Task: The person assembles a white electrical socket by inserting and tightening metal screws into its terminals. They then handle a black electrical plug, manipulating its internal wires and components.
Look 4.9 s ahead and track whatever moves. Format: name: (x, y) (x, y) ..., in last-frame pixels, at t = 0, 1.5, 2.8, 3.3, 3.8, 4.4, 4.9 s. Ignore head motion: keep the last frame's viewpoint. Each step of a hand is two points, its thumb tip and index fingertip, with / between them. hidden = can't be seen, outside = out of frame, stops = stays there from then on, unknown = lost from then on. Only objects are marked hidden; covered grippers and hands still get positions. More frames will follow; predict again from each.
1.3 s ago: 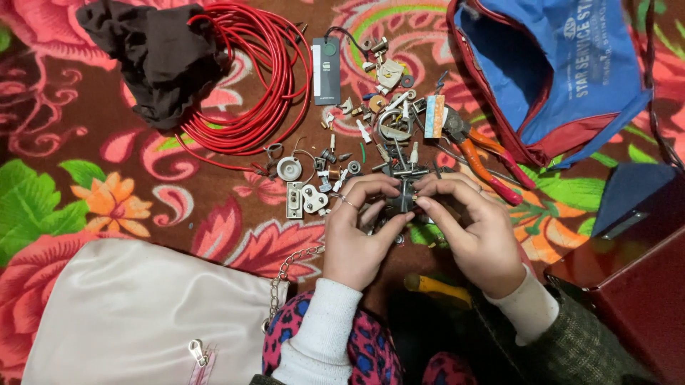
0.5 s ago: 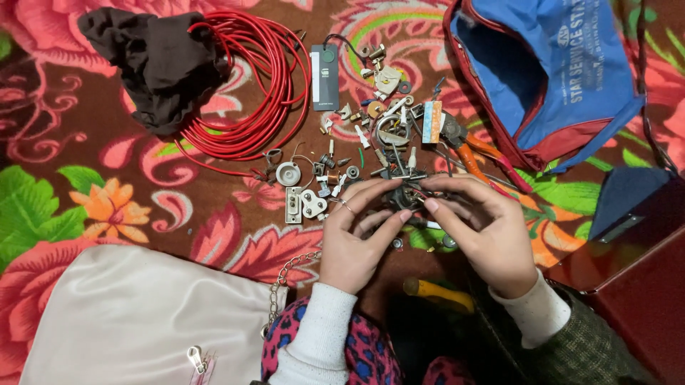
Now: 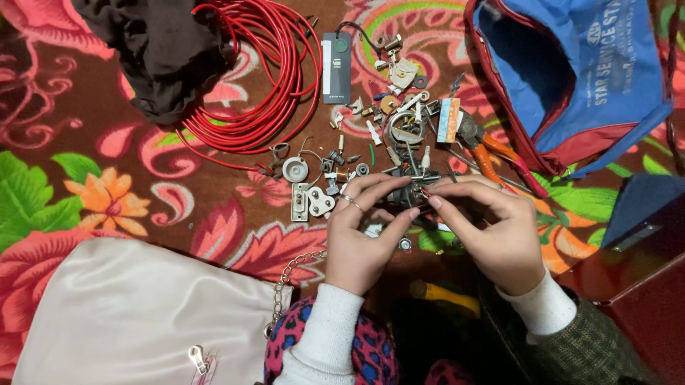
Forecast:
black electrical plug with short wires: (406, 196) (406, 206) (399, 216) (399, 219) (397, 209) (398, 205) (409, 202)
left hand: (417, 212)/(405, 177) (392, 202)/(413, 189) (424, 220)/(411, 185) (419, 223)/(410, 189) (418, 229)/(390, 170) (397, 220)/(388, 163) (399, 208)/(405, 162)
right hand: (431, 198)/(430, 193) (434, 194)/(421, 190) (399, 211)/(403, 182) (421, 193)/(418, 175) (414, 213)/(411, 202) (418, 207)/(414, 205) (431, 205)/(430, 199)

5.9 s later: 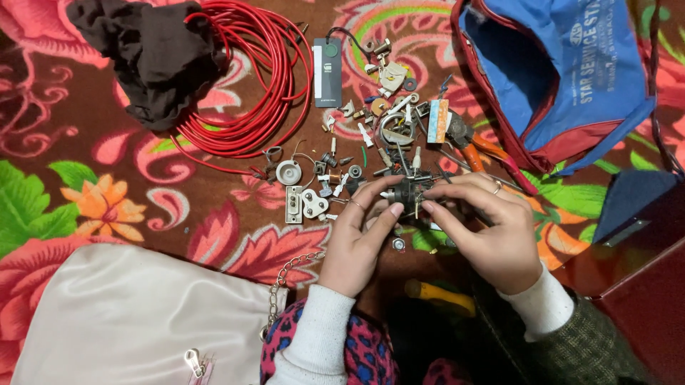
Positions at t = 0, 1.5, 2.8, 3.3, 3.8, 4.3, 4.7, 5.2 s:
black electrical plug with short wires: (406, 197) (407, 202) (390, 210) (394, 217) (394, 211) (398, 214) (393, 210) (394, 210)
left hand: (398, 208)/(400, 177) (399, 210)/(406, 192) (403, 223)/(403, 184) (405, 225)/(413, 199) (406, 223)/(394, 189) (410, 229)/(402, 201) (400, 223)/(394, 196) (410, 221)/(406, 197)
right hand: (425, 202)/(426, 195) (427, 202)/(417, 193) (410, 209)/(403, 202) (418, 213)/(420, 195) (414, 207)/(411, 185) (427, 213)/(426, 194) (413, 210)/(408, 196) (413, 213)/(411, 192)

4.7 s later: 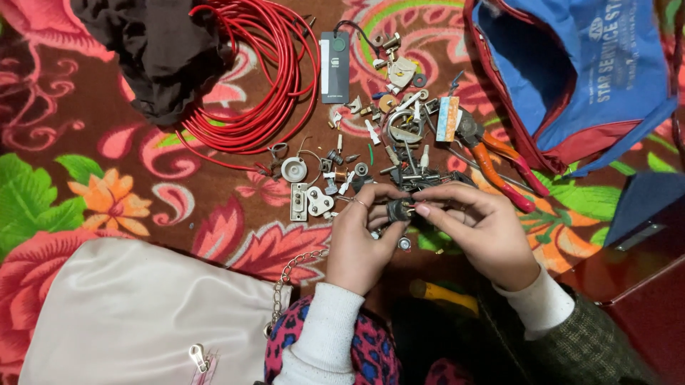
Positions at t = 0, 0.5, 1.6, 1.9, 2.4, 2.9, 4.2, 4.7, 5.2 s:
black electrical plug with short wires: (399, 210) (401, 210) (401, 205) (410, 205) (411, 203) (415, 210) stops
left hand: (407, 223)/(401, 196) (416, 222)/(413, 197) (413, 220)/(396, 184) (418, 220)/(408, 191) (414, 216)/(408, 186) (417, 226)/(413, 193) (413, 222)/(410, 193) (415, 228)/(412, 204) (418, 225)/(411, 200)
right hand: (419, 210)/(415, 196) (420, 214)/(418, 192) (429, 203)/(426, 190) (440, 205)/(437, 187) (425, 203)/(422, 192) (437, 202)/(428, 199) (430, 203)/(427, 196) (437, 203)/(431, 203) (437, 209)/(444, 193)

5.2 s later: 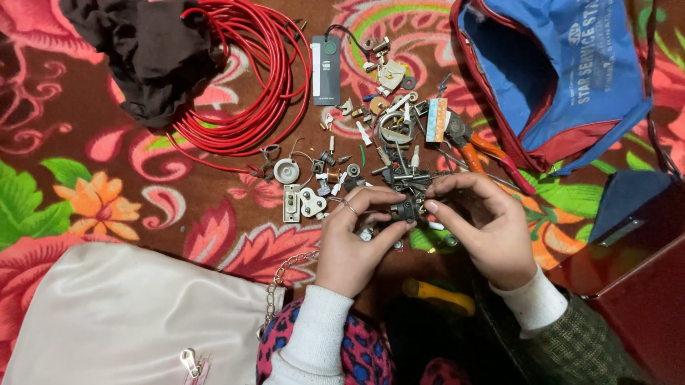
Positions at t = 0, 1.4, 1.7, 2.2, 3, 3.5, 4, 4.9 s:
left hand: (411, 224)/(404, 199) (406, 220)/(404, 200) (410, 225)/(408, 199) (415, 222)/(408, 191) (407, 224)/(411, 199) (407, 230)/(421, 205) (422, 236)/(418, 196) (406, 211)/(404, 192)
right hand: (430, 208)/(436, 192) (426, 204)/(423, 195) (428, 207)/(425, 201) (429, 202)/(426, 195) (429, 209)/(428, 196) (428, 217)/(428, 206) (428, 209)/(422, 198) (412, 215)/(411, 194)

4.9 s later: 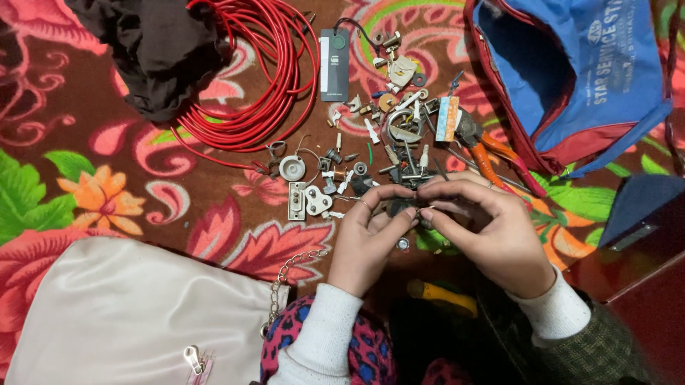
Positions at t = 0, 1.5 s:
black electrical plug with short wires: (402, 209) (413, 219)
left hand: (414, 210)/(411, 191) (424, 228)/(430, 209)
right hand: (420, 215)/(419, 193) (433, 204)/(436, 198)

